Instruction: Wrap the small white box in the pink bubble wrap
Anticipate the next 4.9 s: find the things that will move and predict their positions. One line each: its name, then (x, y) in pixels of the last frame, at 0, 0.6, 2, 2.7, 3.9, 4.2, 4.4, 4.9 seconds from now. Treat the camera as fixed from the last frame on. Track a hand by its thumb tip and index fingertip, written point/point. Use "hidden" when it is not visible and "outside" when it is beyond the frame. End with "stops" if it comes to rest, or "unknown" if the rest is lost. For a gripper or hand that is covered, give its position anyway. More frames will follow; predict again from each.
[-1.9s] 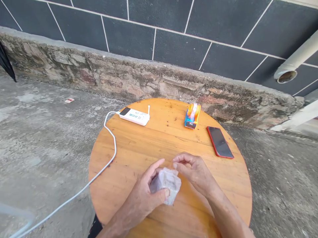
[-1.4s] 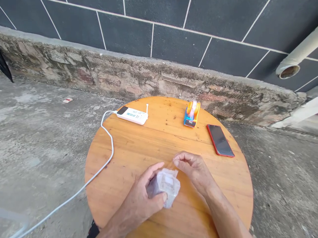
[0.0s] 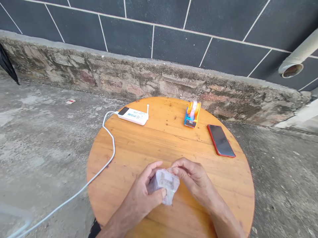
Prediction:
small white box: (164, 186) (162, 186) (159, 186) (161, 185) (171, 172) stops
pink bubble wrap sheet: (165, 186) (161, 185) (159, 185) (160, 184) (170, 174) stops
left hand: (166, 191)/(162, 164) (164, 184)/(163, 163) (162, 188)/(162, 163) (161, 186)/(161, 161) (167, 167)/(163, 150) (166, 172)/(166, 154) (168, 173)/(166, 154) (166, 176)/(163, 153)
right hand: (174, 168)/(172, 174) (172, 178)/(165, 181) (175, 187)/(163, 183) (178, 200)/(168, 182) (179, 178)/(179, 159) (174, 182)/(182, 158) stops

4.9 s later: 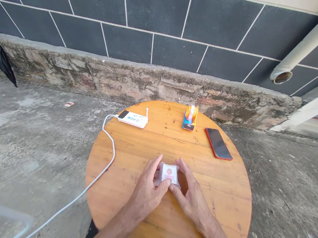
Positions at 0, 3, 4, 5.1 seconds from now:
left hand: (166, 178)/(162, 155) (158, 170)/(160, 164) (163, 181)/(167, 163) (163, 182)/(163, 158)
right hand: (174, 182)/(180, 160) outside/(218, 231) (169, 183)/(174, 163) (169, 184)/(177, 162)

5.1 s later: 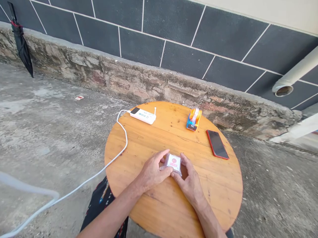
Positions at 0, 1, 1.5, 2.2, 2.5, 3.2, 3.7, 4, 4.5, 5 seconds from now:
left hand: (169, 168)/(169, 150) (169, 165)/(169, 150) (169, 163)/(170, 151) (168, 161)/(168, 152) (168, 163)/(168, 152) (169, 166)/(169, 151) (168, 159)/(166, 150) (165, 157)/(165, 151) (165, 163)/(168, 155) (164, 164)/(168, 153)
right hand: (173, 171)/(181, 155) (173, 171)/(181, 155) (174, 174)/(182, 155) (184, 176)/(185, 159) (181, 177)/(183, 159) (179, 173)/(183, 156) (187, 170)/(189, 154) (192, 165)/(190, 155) (187, 168)/(186, 157) (189, 166)/(188, 159)

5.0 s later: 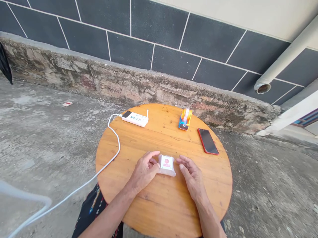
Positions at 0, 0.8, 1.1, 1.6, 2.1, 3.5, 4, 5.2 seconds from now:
small white box: (167, 165) (166, 164) (165, 165) (166, 168) (167, 171) (168, 167) (168, 164) (168, 164)
pink bubble wrap sheet: (166, 167) (166, 165) (165, 165) (166, 165) (169, 163) (168, 159) (169, 160) (173, 158)
left hand: (157, 164)/(160, 153) (159, 161)/(160, 155) (160, 163)/(161, 155) (161, 166)/(161, 155) (163, 171)/(164, 153) (161, 162)/(163, 149) (155, 150)/(158, 143) (176, 149)/(170, 149)
right hand: (181, 165)/(180, 157) (169, 152)/(167, 153) (167, 153)/(166, 156) (173, 146)/(173, 150) (181, 142)/(179, 144) (178, 122)/(179, 121) (170, 138)/(175, 141) (186, 147)/(188, 156)

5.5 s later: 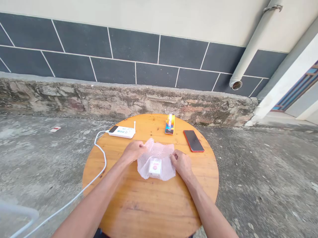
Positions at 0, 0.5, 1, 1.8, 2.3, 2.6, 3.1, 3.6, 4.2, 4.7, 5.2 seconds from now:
small white box: (155, 168) (155, 168) (155, 168) (168, 167) (199, 167) stops
pink bubble wrap sheet: (157, 160) (155, 162) (155, 172) (154, 179) stops
left hand: (148, 147)/(143, 152) (138, 157)/(140, 153) (138, 176)/(135, 151) (135, 191)/(138, 176) (134, 191)/(138, 176) (134, 192)/(137, 176) (132, 192)/(137, 177) (133, 191)/(137, 177) (133, 185)/(139, 165) (143, 182)/(149, 164) (144, 181)/(149, 164)
right hand: (172, 156)/(173, 159) (166, 160)/(165, 155) (177, 208)/(169, 203) (168, 172)/(166, 155) (193, 181)/(191, 170) (160, 212)/(155, 195) (183, 210)/(181, 196) (185, 211)/(182, 197) (185, 206)/(182, 193) (165, 169)/(163, 159) (190, 176)/(187, 167)

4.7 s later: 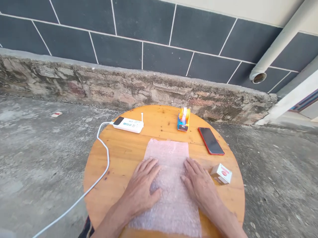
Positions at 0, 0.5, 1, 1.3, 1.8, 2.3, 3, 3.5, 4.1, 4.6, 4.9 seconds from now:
small white box: (222, 175) (222, 175) (210, 173) (171, 171) (167, 174) stops
pink bubble wrap sheet: (166, 185) (166, 185) (166, 185) (166, 185) (166, 185) (166, 185) (166, 185) (164, 180) (166, 167) (170, 166) (169, 165)
left hand: (156, 189)/(163, 168) (157, 188)/(163, 168) (148, 174)/(156, 167) (149, 175)/(156, 169) (148, 176)/(156, 169) (149, 175)/(156, 169) (149, 176)/(155, 169) (148, 173)/(154, 167) (154, 188)/(164, 181) (159, 174)/(164, 175) (165, 172)/(166, 172)
right hand: (181, 175)/(178, 162) (219, 191)/(214, 177) (209, 179)/(211, 162) (173, 180)/(166, 163) (169, 181)/(162, 166) (169, 182)/(163, 164) (170, 182)/(163, 163) (176, 229)/(165, 226) (184, 187)/(177, 187) (181, 165)/(177, 167) (176, 165)/(167, 163)

